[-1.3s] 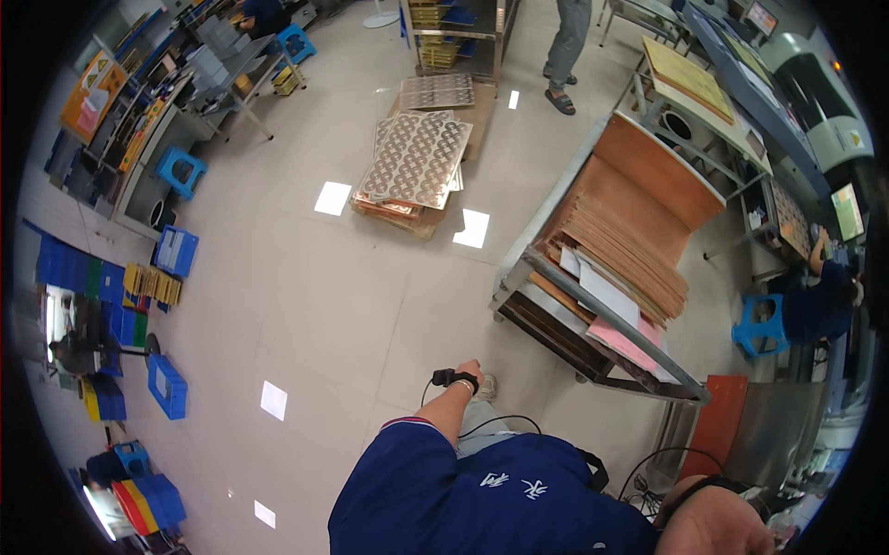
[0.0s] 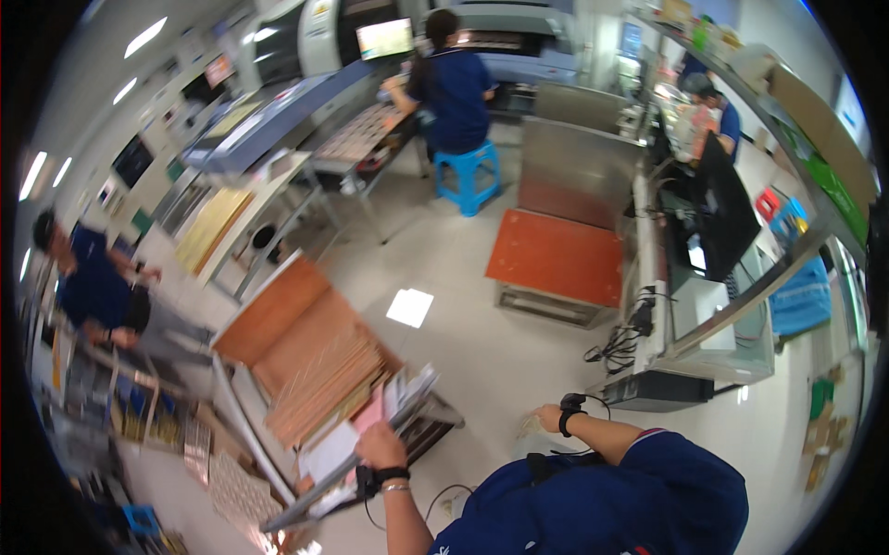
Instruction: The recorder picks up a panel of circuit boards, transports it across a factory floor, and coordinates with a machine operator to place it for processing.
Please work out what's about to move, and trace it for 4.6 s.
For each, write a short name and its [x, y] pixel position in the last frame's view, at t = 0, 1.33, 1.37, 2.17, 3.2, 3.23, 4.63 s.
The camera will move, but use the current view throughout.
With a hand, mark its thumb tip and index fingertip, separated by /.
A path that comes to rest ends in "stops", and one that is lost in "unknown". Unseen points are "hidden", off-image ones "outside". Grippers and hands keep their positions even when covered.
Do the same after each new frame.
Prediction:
left hand: [381, 429]/[381, 433] [393, 391]/[385, 384] [391, 396]/[385, 388] [381, 219]/[383, 228] [317, 172]/[318, 177] [315, 168]/[316, 173] [331, 160]/[327, 164]
right hand: [538, 418]/[529, 412] [479, 292]/[473, 296] [476, 290]/[470, 294] [492, 227]/[491, 232] [394, 172]/[395, 176] [392, 171]/[393, 174] [381, 166]/[391, 174]

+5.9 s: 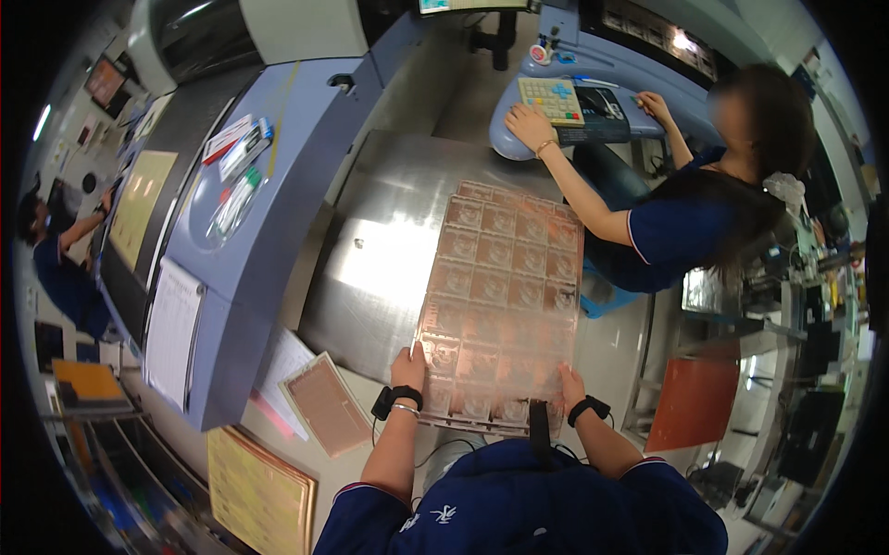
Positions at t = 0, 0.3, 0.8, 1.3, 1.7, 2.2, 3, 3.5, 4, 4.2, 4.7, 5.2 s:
stack of copper circuit board panels: [503, 301] [514, 327] [507, 391] [439, 469] [442, 528] outside outside [454, 551] outside outside outside outside
left hand: [416, 345]/[416, 359] [433, 389]/[429, 400] [447, 472]/[445, 476] [453, 547]/[460, 542] outside/[516, 553] [537, 550]/[544, 539] [517, 490]/[523, 482] [513, 490]/[507, 484] [507, 511]/[502, 508] [516, 514]/[511, 510] [507, 554]/outside [523, 547]/outside
right hand: [561, 364]/[557, 371] [573, 376]/[565, 381] [579, 406]/[576, 418] [554, 433]/[544, 435] [514, 438]/[505, 432] [474, 551]/[464, 544] outside [492, 551]/[487, 549] outside outside outside outside

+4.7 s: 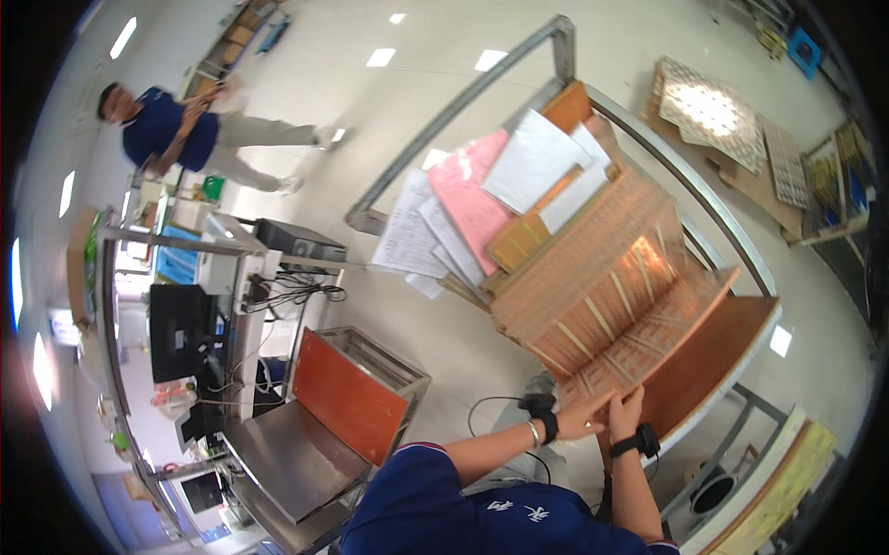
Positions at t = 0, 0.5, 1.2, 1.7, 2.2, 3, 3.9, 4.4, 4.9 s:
stack of copper circuit board panels: [646, 340] [662, 324] [619, 312] [634, 377] [634, 377] [634, 377] [626, 284] [673, 293] [695, 341]
left hand: [601, 421]/[616, 389] [575, 406]/[591, 382] [548, 334]/[540, 322] outside unknown
right hand: [618, 392]/[630, 381] [596, 379]/[617, 368] [602, 467]/[606, 457] [522, 542]/[530, 538] [474, 532]/[479, 527] [463, 512]/[467, 506] [574, 445]/[574, 438] [607, 346]/[621, 345] [647, 391]/[648, 394]

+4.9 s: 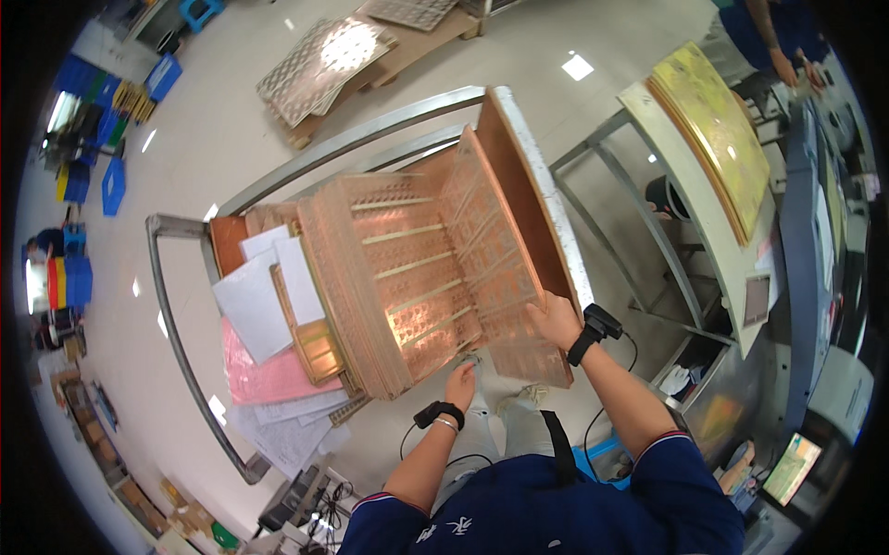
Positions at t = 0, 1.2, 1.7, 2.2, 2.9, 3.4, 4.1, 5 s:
stack of copper circuit board panels: [497, 250] [705, 369] [707, 429] [701, 413] [697, 398] [698, 399] [687, 394] [686, 392]
left hand: [473, 374]/[472, 362] [578, 398]/[586, 394] [678, 381]/[671, 396] [702, 366]/[694, 378] [694, 370]/[683, 362] [682, 377]/[669, 375] [665, 357]/[654, 362] [665, 345]/[655, 351]
right hand: [531, 308]/[537, 303] [701, 471]/[700, 454] [683, 486]/[679, 477] [673, 460]/[669, 452] [674, 449]/[667, 439] [665, 459]/[657, 453] [635, 461]/[629, 457] [622, 455]/[619, 454]

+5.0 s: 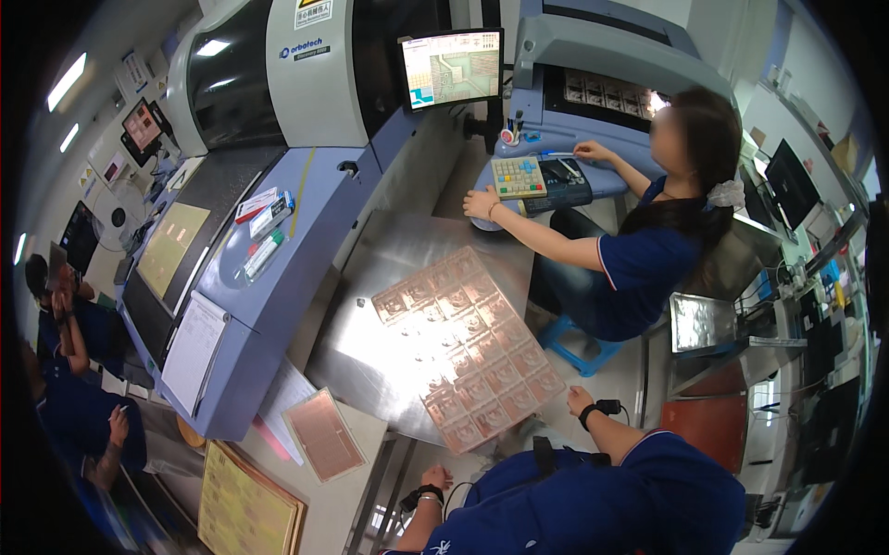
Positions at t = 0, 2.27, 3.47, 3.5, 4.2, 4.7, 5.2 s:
stack of copper circuit board panels: [465, 347] [472, 337] [460, 303] stops
left hand: [438, 464]/[449, 471] [461, 484]/[478, 491] outside outside outside outside outside/[332, 552]
right hand: [568, 393]/[569, 388] [555, 366]/[549, 352] [411, 494]/[396, 499] [407, 495]/[392, 500] [318, 477]/[305, 476] [308, 493]/[287, 475] [312, 497]/[287, 476]

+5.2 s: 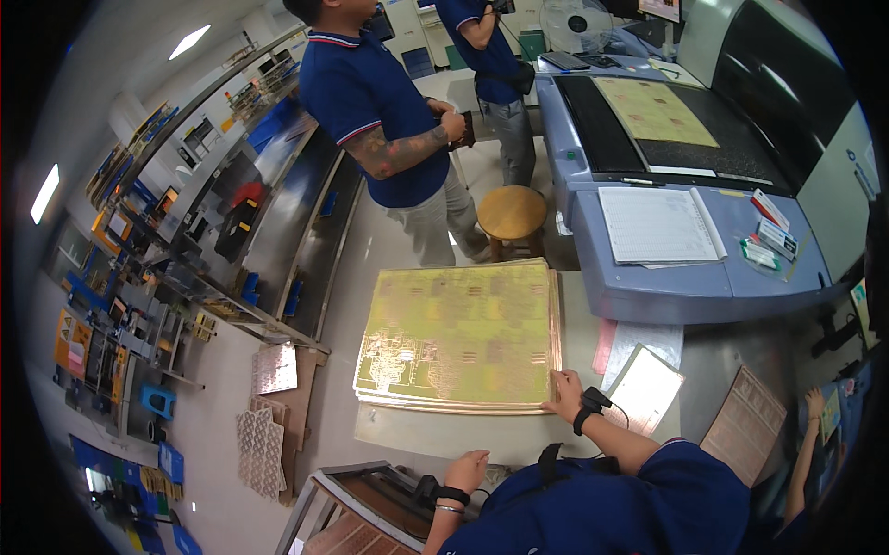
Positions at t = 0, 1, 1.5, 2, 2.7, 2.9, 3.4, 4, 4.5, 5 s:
yellow-green circuit board panels: [458, 333] [458, 334] [461, 339] [451, 346] [422, 552] hidden hidden hidden hidden hidden
left hand: [485, 458]/[486, 453] [485, 477]/[484, 473] [492, 468]/[493, 464] [485, 490]/[485, 489] outside unknown
right hand: [543, 406]/[554, 372] [562, 374]/[570, 357] [575, 355]/[576, 351] [550, 348]/[544, 334] outside outside unknown

